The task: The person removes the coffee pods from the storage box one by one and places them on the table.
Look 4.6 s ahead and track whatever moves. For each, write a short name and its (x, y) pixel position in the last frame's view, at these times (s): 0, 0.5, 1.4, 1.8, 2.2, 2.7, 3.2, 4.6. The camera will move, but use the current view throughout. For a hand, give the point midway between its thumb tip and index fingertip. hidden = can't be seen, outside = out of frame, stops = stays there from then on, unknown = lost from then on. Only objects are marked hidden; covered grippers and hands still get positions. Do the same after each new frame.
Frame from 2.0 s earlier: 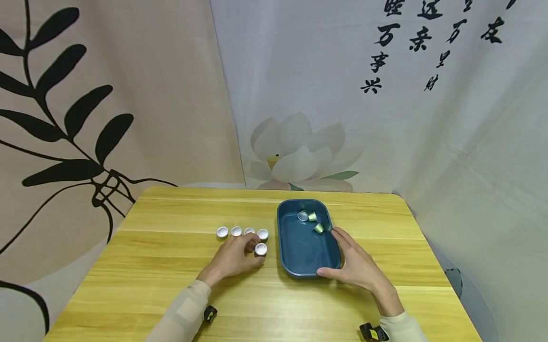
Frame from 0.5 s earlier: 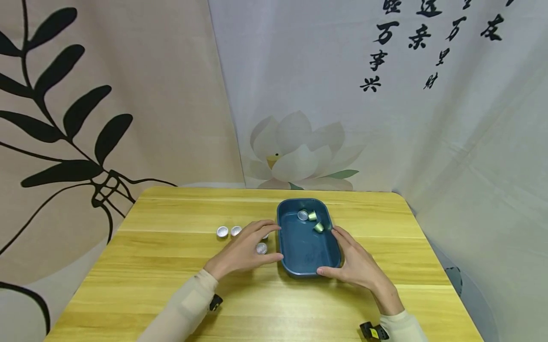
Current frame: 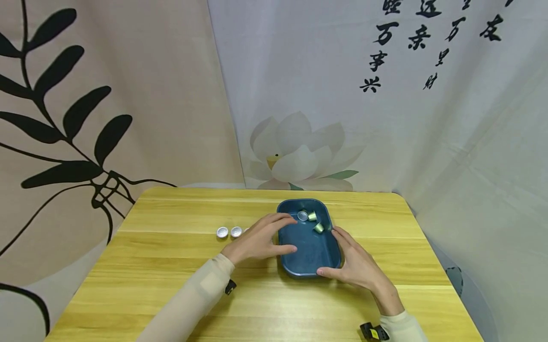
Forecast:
green coffee pod with silver lid: (319, 228) (319, 228) (319, 228) (319, 228) (312, 233) (310, 236) (308, 232) (294, 227)
left hand: (292, 236) (305, 229) (315, 229) (315, 231) (309, 234) (305, 237) (304, 232) (291, 229)

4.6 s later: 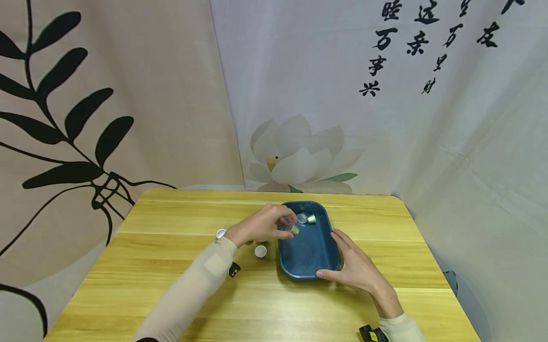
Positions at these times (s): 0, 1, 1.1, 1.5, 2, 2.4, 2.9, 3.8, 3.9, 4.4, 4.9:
green coffee pod with silver lid: (294, 229) (272, 234) (269, 234) (257, 234) (245, 233) (239, 236) (240, 243) (244, 247) stops
left hand: (290, 231) (268, 235) (266, 236) (255, 236) (245, 235) (240, 238) (240, 246) (244, 249) stops

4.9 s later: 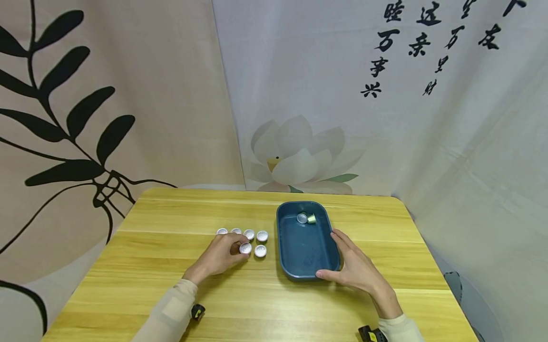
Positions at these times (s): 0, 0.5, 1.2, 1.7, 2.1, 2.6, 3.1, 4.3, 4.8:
left hand: (244, 251) (244, 251) (244, 252) (244, 253) (240, 249) (245, 239) (259, 230) (297, 221) (301, 220)

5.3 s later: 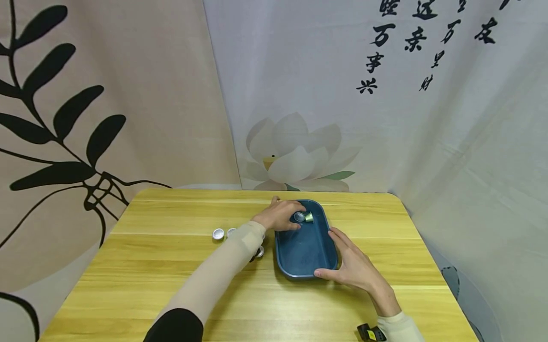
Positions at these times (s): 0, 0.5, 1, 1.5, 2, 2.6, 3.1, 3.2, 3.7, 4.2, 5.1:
green coffee pod with silver lid: (299, 218) (299, 217) (297, 222) (296, 224) (296, 218) (291, 213) (281, 217) (277, 218) (266, 223) (259, 227) (256, 232)
left hand: (299, 218) (299, 221) (295, 223) (295, 222) (293, 217) (291, 215) (280, 219) (277, 220) (266, 225) (259, 229) (256, 235)

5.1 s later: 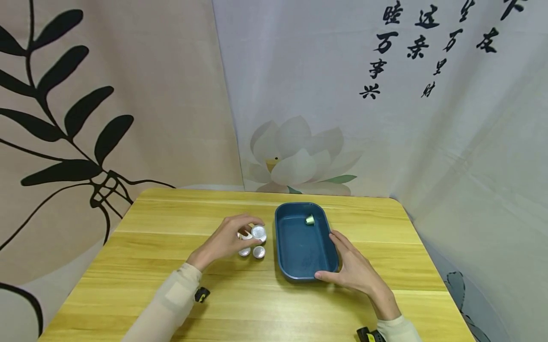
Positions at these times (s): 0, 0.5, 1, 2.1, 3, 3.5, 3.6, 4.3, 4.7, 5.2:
green coffee pod with silver lid: (259, 233) (251, 235) (238, 231) (228, 243) (229, 248) stops
left hand: (258, 235) (251, 239) (239, 232) (227, 244) (227, 249) (228, 249) (228, 249) (228, 249) (224, 246) (235, 233)

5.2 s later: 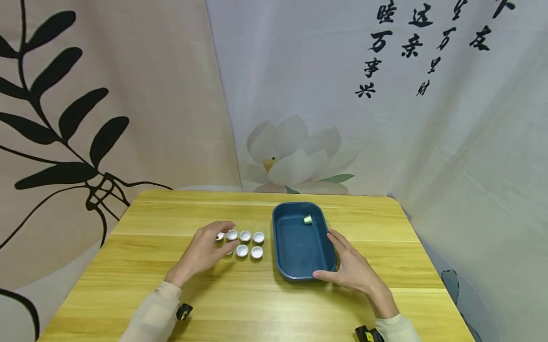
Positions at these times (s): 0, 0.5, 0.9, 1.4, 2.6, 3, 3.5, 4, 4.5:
left hand: (232, 234) (260, 225) (280, 221) (295, 218) (306, 220) (304, 225) (303, 230) (302, 229) (301, 225)

